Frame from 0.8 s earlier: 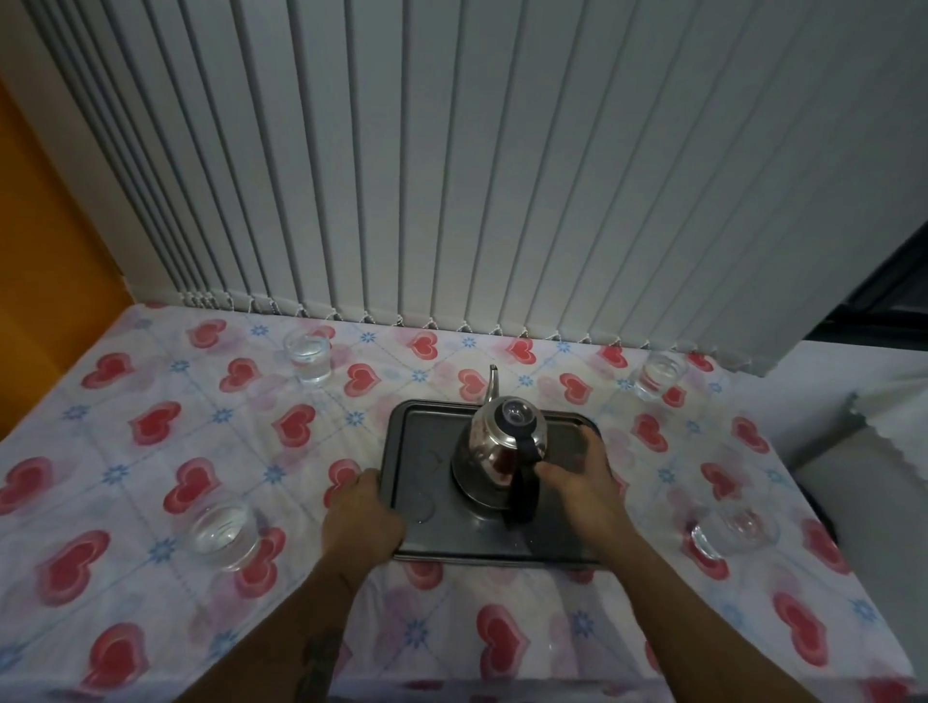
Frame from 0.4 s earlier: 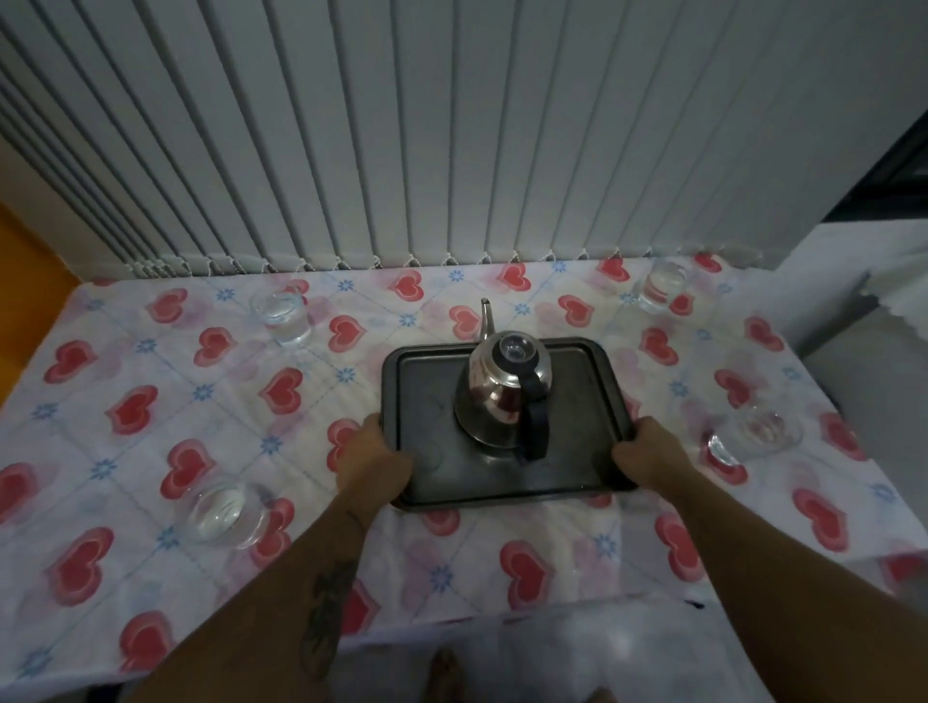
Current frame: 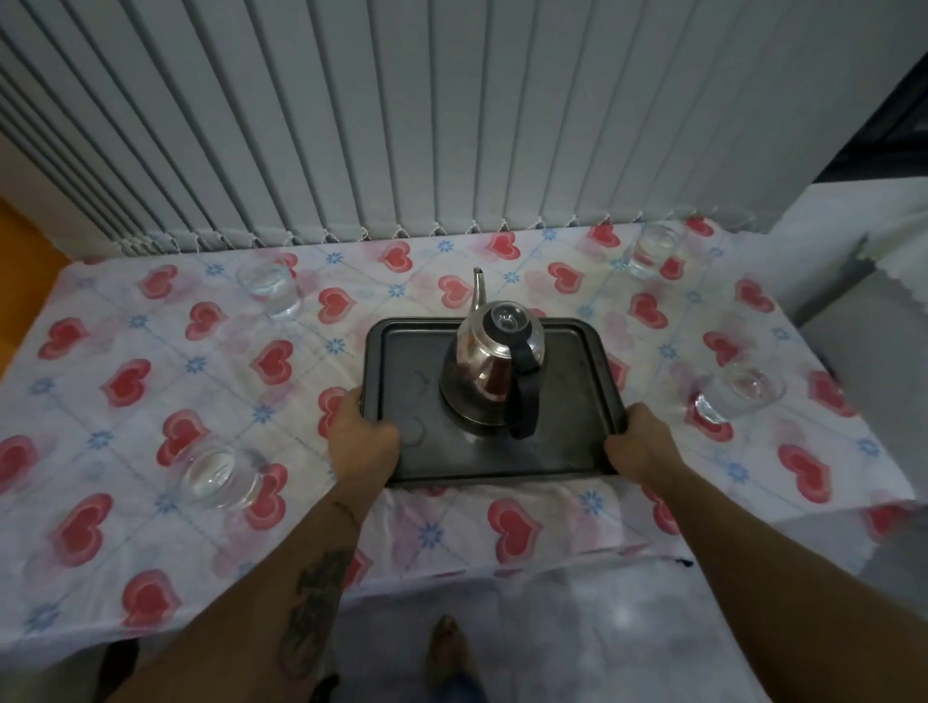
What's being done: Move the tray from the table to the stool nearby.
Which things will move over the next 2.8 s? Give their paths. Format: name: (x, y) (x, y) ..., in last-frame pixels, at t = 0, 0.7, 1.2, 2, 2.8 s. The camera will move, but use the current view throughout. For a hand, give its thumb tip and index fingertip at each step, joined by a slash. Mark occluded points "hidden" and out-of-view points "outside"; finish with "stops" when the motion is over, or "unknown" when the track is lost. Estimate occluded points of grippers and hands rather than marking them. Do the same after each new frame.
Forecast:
dark metal tray: (490, 403) outside outside outside outside
steel kettle with black handle: (496, 365) (537, 688) outside outside outside
left hand: (392, 424)/(380, 391) outside outside outside outside
right hand: (612, 445)/(623, 430) outside outside outside outside

